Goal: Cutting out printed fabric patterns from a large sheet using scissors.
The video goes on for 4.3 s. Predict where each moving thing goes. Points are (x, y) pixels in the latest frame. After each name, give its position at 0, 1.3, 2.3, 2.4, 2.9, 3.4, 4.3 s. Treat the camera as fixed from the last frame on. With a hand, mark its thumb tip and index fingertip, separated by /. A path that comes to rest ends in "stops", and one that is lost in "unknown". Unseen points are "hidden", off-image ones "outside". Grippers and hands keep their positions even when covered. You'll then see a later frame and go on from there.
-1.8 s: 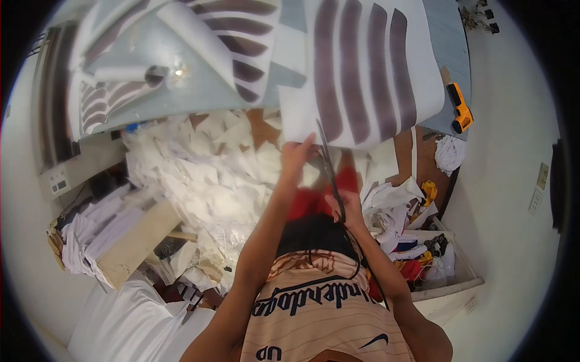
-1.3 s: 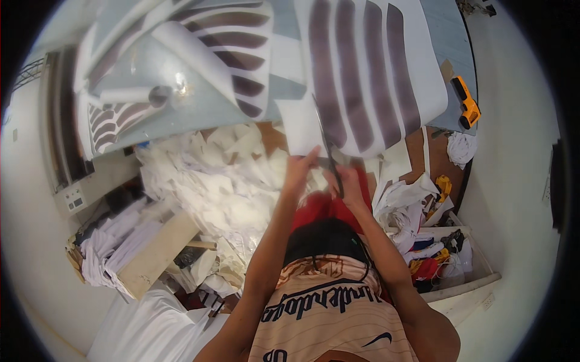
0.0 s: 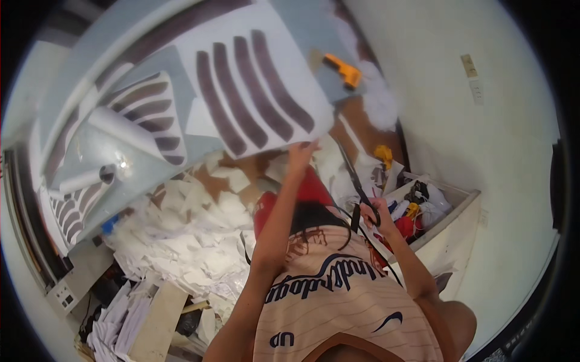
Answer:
large black scissors: (360, 188) (359, 125) (336, 141) (332, 137) (322, 141) (345, 135) (339, 158)
white panel with four brown stripes: (246, 93) (262, 114) (247, 116) (250, 107) (242, 111) (242, 111) (272, 93)
left hand: (317, 141)/(315, 139) (325, 155)/(321, 156) (324, 164)/(321, 164) (330, 156)/(326, 158) (295, 161)/(296, 159) (300, 159)/(287, 171) (316, 139)/(317, 142)
right hand: (359, 205)/(365, 217) (376, 130)/(381, 122) (348, 145)/(356, 134) (343, 140)/(353, 131) (333, 146)/(340, 144) (368, 143)/(373, 138) (338, 174)/(343, 179)

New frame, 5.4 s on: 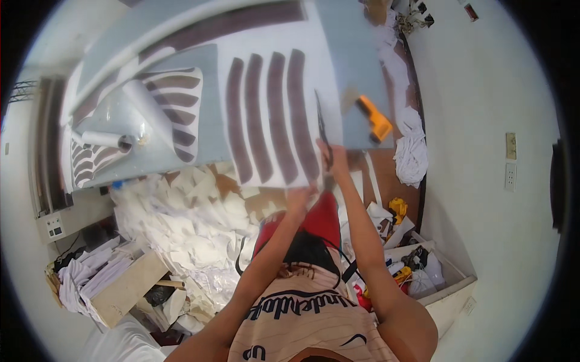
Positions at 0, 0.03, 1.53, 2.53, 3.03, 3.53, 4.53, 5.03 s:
large black scissors: (323, 131) (325, 128) (322, 43) (294, 43) (262, 43) (262, 47) (297, 83) (220, 107)
white panel with four brown stripes: (267, 118) (272, 117) (263, 91) (254, 94) (257, 100) (236, 98) (213, 102) (153, 117)
curled sheet with brown stripes: (170, 109) (170, 109) (170, 109) (170, 109) (170, 109) (170, 109) (170, 109) (144, 106)
left hand: (316, 184)/(316, 188) (316, 184)/(317, 187) (312, 177)/(314, 189) (308, 178)/(308, 191) (310, 184)/(312, 193) (280, 175)/(283, 177) (170, 124)/(168, 127) (142, 122)/(142, 123)
right hand: (319, 145)/(327, 160) (320, 139)/(327, 154) (336, 47)/(345, 45) (304, 45)/(314, 42) (271, 45)/(283, 41) (274, 52)/(287, 49) (294, 97)/(303, 112) (215, 131)/(221, 133)

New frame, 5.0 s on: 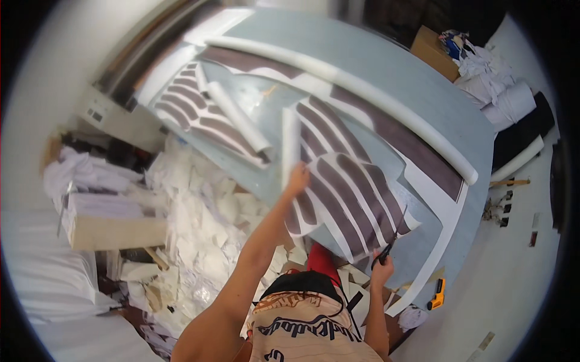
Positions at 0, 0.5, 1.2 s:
large black scissors: (393, 240) (313, 158) (276, 159)
white panel with four brown stripes: (352, 201) (326, 161) (292, 141)
curled sheet with brown stripes: (313, 145) (266, 136) (230, 121)
left hand: (307, 165)/(304, 162) (287, 128)/(284, 126) (266, 121)/(266, 118)
right hand: (377, 253)/(378, 256) (297, 175)/(311, 175) (259, 171)/(270, 178)

